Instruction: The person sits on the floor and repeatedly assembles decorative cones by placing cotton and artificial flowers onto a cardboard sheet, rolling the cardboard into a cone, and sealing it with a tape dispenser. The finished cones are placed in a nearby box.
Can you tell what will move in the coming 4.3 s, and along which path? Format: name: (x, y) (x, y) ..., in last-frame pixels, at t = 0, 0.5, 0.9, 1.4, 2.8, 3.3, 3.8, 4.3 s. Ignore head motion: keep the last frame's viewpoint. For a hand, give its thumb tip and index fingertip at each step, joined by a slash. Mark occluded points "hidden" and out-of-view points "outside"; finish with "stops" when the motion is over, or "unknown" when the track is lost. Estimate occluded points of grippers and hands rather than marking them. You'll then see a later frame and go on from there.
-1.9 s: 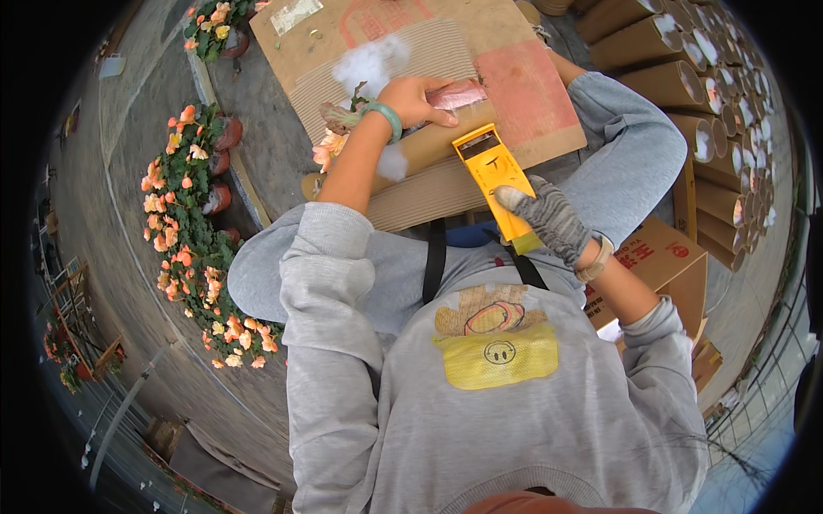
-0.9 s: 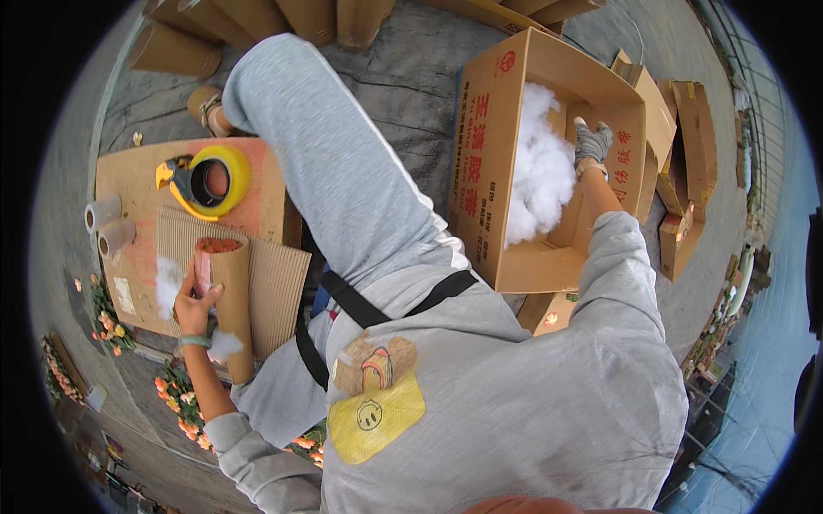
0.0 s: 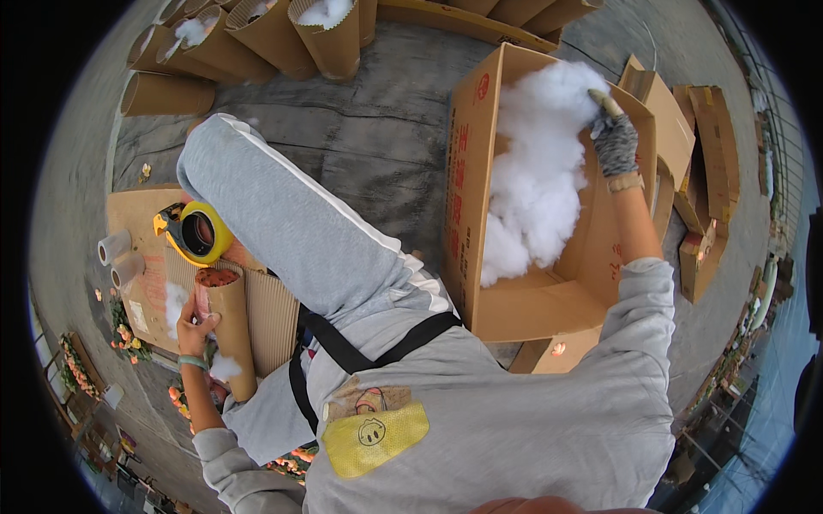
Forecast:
corrugated cardboard wrapper: (229, 328) (238, 318) (225, 307) (234, 318) (230, 338) (221, 347) (214, 319) (212, 317)
potted peach flower plant: (210, 288) (214, 277) (217, 330) (227, 338) (205, 287) (195, 293) hidden hidden
white cotton wad: (175, 306) (175, 306) (175, 306) (175, 306) (195, 323) hidden hidden hidden
white cotton wad: (563, 96) (623, 35) (159, 264) (214, 314) (221, 311) (199, 323) hidden hidden
left hand: (216, 318)/(199, 290) (226, 299)/(209, 269) (239, 298)/(217, 295) (228, 376)/(187, 380) (223, 326)/(223, 309) (205, 325)/(203, 289) (200, 331)/(206, 318) (205, 311)/(200, 303)
right hand: (604, 107)/(595, 94) (693, 24)/(666, 11) (150, 271)/(142, 263) (246, 320)/(234, 314) (217, 305)/(199, 285) (203, 308)/(195, 287) (181, 267)/(189, 253) (179, 276)/(181, 265)

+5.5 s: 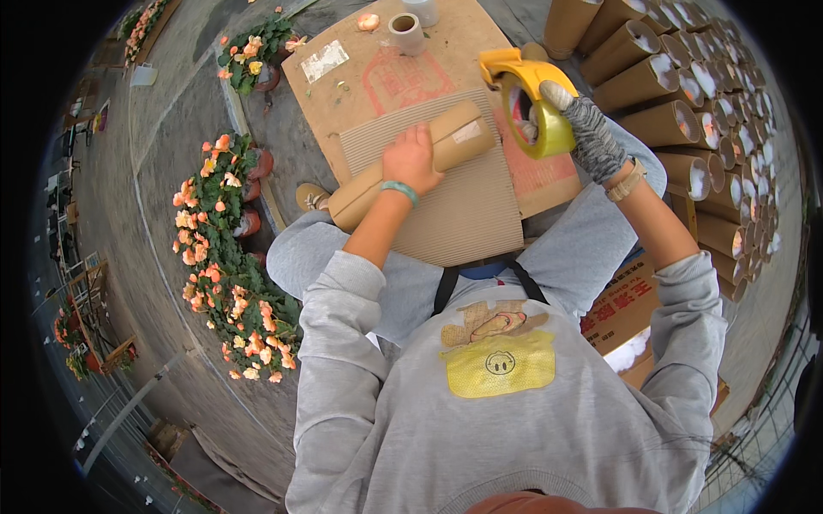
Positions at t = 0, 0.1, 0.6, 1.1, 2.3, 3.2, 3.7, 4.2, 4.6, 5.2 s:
yellow tape dispenser: (530, 105) (497, 101) (495, 208) (530, 208) (522, 137) stops
corrugated cardboard wrapper: (411, 164) (412, 163) (409, 154) (418, 172) (618, 61) (665, 132) hidden hidden hidden hidden
large white cotton wad: hidden hidden hidden hidden hidden hidden (603, 346) (602, 348) (643, 382) (725, 359)
left hand: (438, 170)/(422, 123) (439, 169)/(421, 124) (439, 164)/(422, 117) (452, 178)/(435, 143) (489, 82)/(475, 74) (435, 154)/(426, 123) (521, 238)/(504, 189) (609, 359)/(651, 347) (587, 353)/(588, 351) (635, 387)/(636, 381)
right hand: (545, 92)/(529, 102) (522, 112)/(503, 115) (510, 235)/(497, 219) (540, 206)/(520, 188) (640, 79)/(637, 67) (713, 129)/(712, 123) (621, 343)/(635, 363) (614, 361)/(620, 367) (657, 374)/(667, 372) (736, 337)/(744, 324)

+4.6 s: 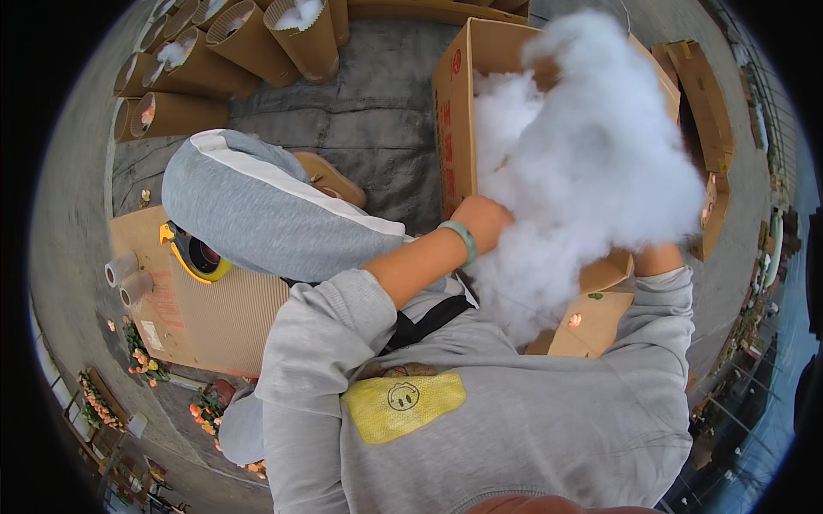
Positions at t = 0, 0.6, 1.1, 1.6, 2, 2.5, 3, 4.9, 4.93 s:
large white cotton wad: (592, 167) (598, 17) (195, 336) (255, 312) (235, 307) (253, 314) (239, 334) (233, 305) (232, 305)
left hand: (494, 231)/(494, 227) (563, 207)/(563, 194) (312, 338)/(304, 329) (288, 301)/(258, 294) (262, 310)/(228, 310) (231, 291)/(207, 288) (208, 340)/(191, 333) (223, 376)/(232, 392) (224, 382)/(230, 392)
right hand: (596, 138)/(608, 117) outside (188, 344)/(176, 322) (220, 302)/(204, 290) (185, 295)/(175, 283) (259, 287)/(250, 287) (307, 256)/(308, 242) (222, 266)/(202, 273) (221, 267)/(201, 273)

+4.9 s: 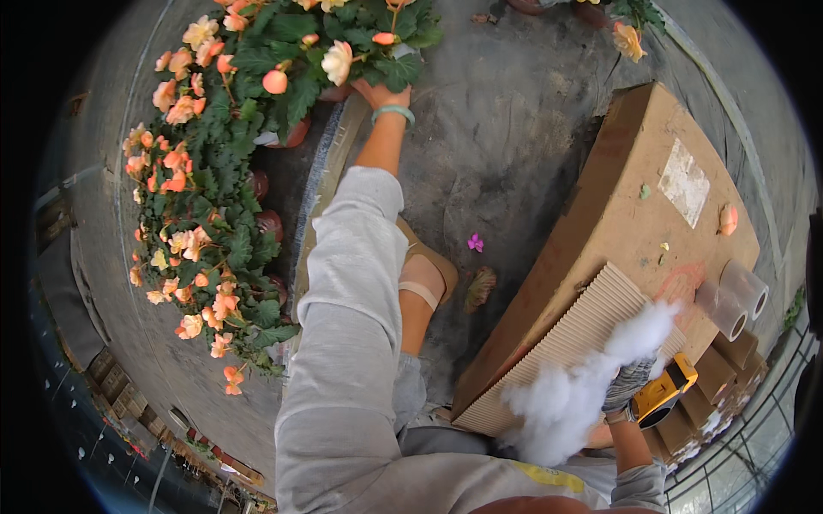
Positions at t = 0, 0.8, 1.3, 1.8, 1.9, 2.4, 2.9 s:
yellow tape dispenser: (664, 391) (664, 391) (664, 391) (664, 391) (664, 391) (664, 391) (662, 373)
large white cotton wad: (581, 385) (629, 341) stops
potted peach flower plant: (345, 46) (610, 472) (572, 408) (581, 407) (583, 412) (580, 410) (584, 395)
corrugated cardboard sheet: (566, 356) (566, 356) (566, 356) (566, 356) (568, 349) (572, 358) (584, 388)
left hand: (400, 69)/(367, 58) (602, 492)/(616, 431) (559, 458)/(601, 460) (565, 428)/(615, 420) (560, 434)/(614, 426) (551, 436)/(610, 429) (575, 411)/(624, 404)
right hand: (610, 364)/(630, 352) (582, 506)/(659, 479) (620, 408)/(611, 389) (563, 411)/(559, 405) (576, 411)/(573, 406) (565, 418)/(565, 407) (623, 382)/(650, 363)

